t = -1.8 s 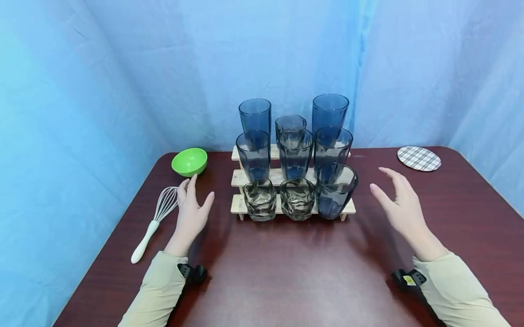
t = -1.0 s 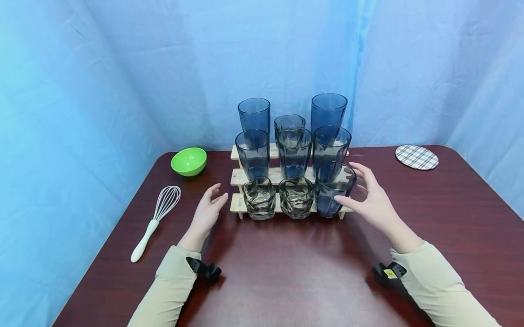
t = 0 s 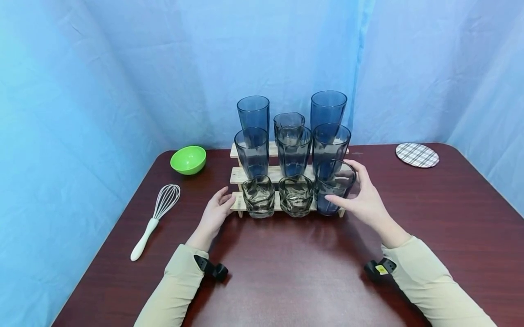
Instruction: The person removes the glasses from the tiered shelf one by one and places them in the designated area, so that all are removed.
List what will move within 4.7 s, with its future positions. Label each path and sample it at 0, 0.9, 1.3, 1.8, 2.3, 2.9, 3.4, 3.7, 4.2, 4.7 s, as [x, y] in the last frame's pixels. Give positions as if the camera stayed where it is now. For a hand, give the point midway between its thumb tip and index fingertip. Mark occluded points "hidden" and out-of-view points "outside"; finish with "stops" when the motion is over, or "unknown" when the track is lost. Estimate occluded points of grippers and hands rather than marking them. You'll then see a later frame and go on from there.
tall blue glass: [333, 187] [334, 187] [334, 188] [335, 188] [340, 188] [364, 178] [387, 172] [401, 167] [423, 162] [445, 161]
right hand: [339, 176] [338, 178] [339, 179] [340, 179] [345, 179] [369, 172] [392, 164] [407, 159] [429, 151] [453, 151]

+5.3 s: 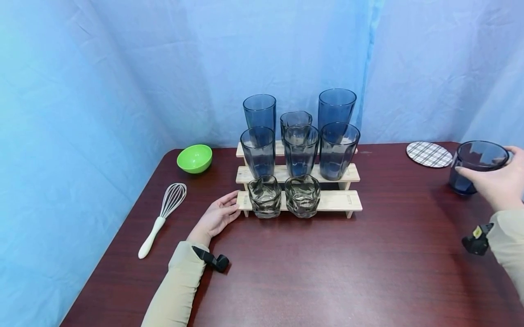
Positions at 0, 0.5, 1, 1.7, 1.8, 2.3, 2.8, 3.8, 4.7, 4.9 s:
right hand: [486, 155] [491, 154] [496, 155] [495, 156] [495, 155] [497, 155] [507, 150] [471, 148] [408, 173] [393, 178]

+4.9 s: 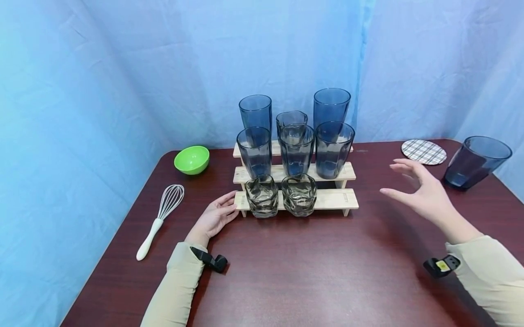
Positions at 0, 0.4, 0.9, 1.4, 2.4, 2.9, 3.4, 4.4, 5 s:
right hand: [388, 175] [369, 182] [354, 186] [336, 192] [311, 192] [303, 189] [301, 188] [303, 191] [308, 195]

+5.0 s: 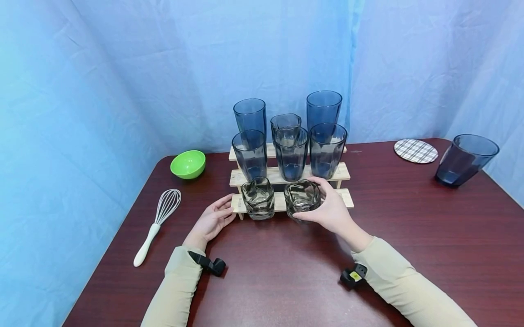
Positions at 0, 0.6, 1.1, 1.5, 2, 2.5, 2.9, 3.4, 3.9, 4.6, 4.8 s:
short smoky twisted glass: [303, 200] [315, 202] [328, 200] [338, 199] [352, 198] [365, 195] [373, 194] [387, 187] [402, 179] [413, 173] [416, 174]
right hand: [304, 195] [315, 197] [327, 195] [338, 195] [352, 192] [365, 189] [375, 186] [389, 178] [404, 170] [417, 163] [421, 164]

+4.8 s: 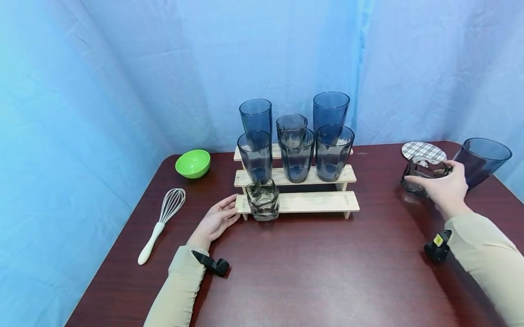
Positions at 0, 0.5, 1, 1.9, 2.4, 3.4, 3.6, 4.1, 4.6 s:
right hand: [430, 167] [432, 168] [436, 170] [441, 171] [442, 173] [438, 185] [431, 187] [414, 191] [386, 192]

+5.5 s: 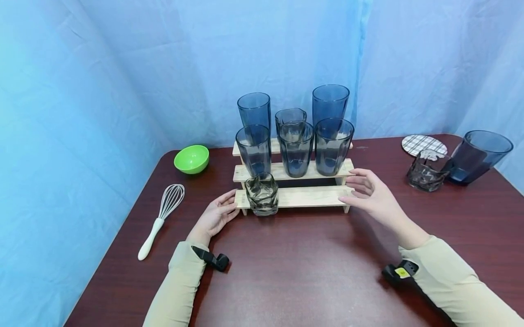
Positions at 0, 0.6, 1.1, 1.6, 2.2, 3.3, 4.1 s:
right hand: [347, 183] [317, 185] [293, 186] [276, 186] [267, 187] [265, 188] [270, 191]

